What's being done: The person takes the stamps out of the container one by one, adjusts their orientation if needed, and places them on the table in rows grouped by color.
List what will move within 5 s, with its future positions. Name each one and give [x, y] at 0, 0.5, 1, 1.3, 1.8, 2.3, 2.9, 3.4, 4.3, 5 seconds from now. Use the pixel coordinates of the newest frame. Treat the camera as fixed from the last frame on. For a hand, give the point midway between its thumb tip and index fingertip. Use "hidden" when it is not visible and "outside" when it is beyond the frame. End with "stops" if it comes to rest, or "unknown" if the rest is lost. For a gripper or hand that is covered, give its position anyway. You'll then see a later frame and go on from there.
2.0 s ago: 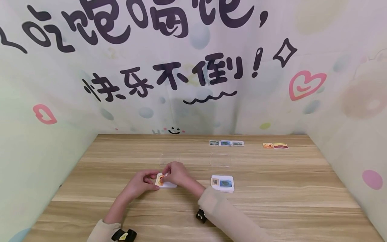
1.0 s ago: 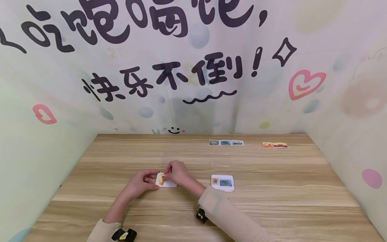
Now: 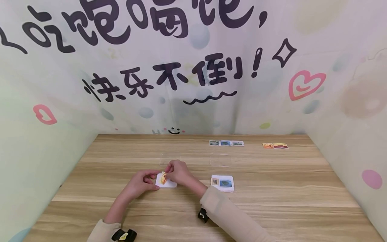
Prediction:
orange and yellow stamp: [163, 178] [165, 178] [164, 178] [164, 178] [167, 177] [169, 176] [173, 173] [178, 169] [186, 165] [195, 159]
right hand: [165, 175] [165, 175] [166, 175] [166, 175] [170, 174] [171, 173] [176, 169] [181, 167] [188, 162] [197, 156]

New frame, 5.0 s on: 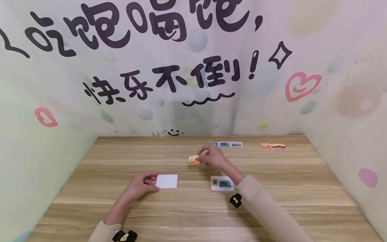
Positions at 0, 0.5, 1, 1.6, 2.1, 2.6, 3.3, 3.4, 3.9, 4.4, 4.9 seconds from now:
orange and yellow stamp: [194, 160] [201, 156] [205, 155] [207, 153] [208, 151] [212, 150] [214, 148] [215, 147] [221, 145] [224, 144] [227, 145]
right hand: [197, 157] [203, 155] [207, 153] [210, 151] [212, 149] [215, 148] [217, 146] [218, 146] [223, 144] [227, 143] [230, 142]

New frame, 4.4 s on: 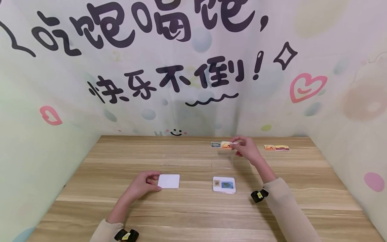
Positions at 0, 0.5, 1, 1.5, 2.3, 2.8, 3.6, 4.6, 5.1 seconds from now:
orange and yellow stamp: [227, 145] [230, 145] [236, 145] [240, 144] [245, 143] [250, 142] [256, 142] [259, 144] [259, 145]
right hand: [230, 144] [233, 143] [238, 143] [243, 142] [247, 141] [253, 141] [258, 141] [262, 142] [262, 143]

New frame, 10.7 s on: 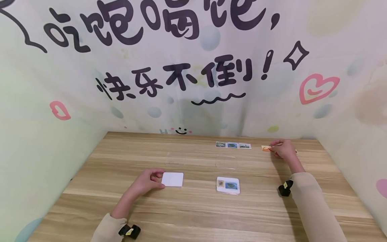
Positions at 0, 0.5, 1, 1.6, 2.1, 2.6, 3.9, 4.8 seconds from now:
left hand: [165, 180] [165, 177] [170, 173] [178, 170] [184, 169] [189, 167] [197, 169] [204, 172]
right hand: [270, 147] [270, 148] [268, 150] [263, 153] [258, 157] [254, 160] [248, 164] [244, 168]

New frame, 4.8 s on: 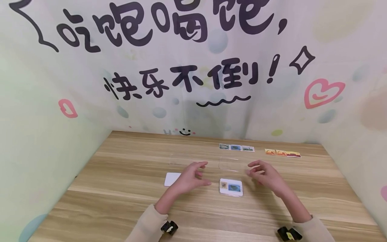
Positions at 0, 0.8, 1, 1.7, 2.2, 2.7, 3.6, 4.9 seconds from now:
left hand: [208, 173] [212, 177] [214, 178] [218, 182] [220, 184] stops
right hand: [247, 170] [243, 176] [242, 177] [241, 182] [240, 185] [239, 185] [238, 185] [242, 185]

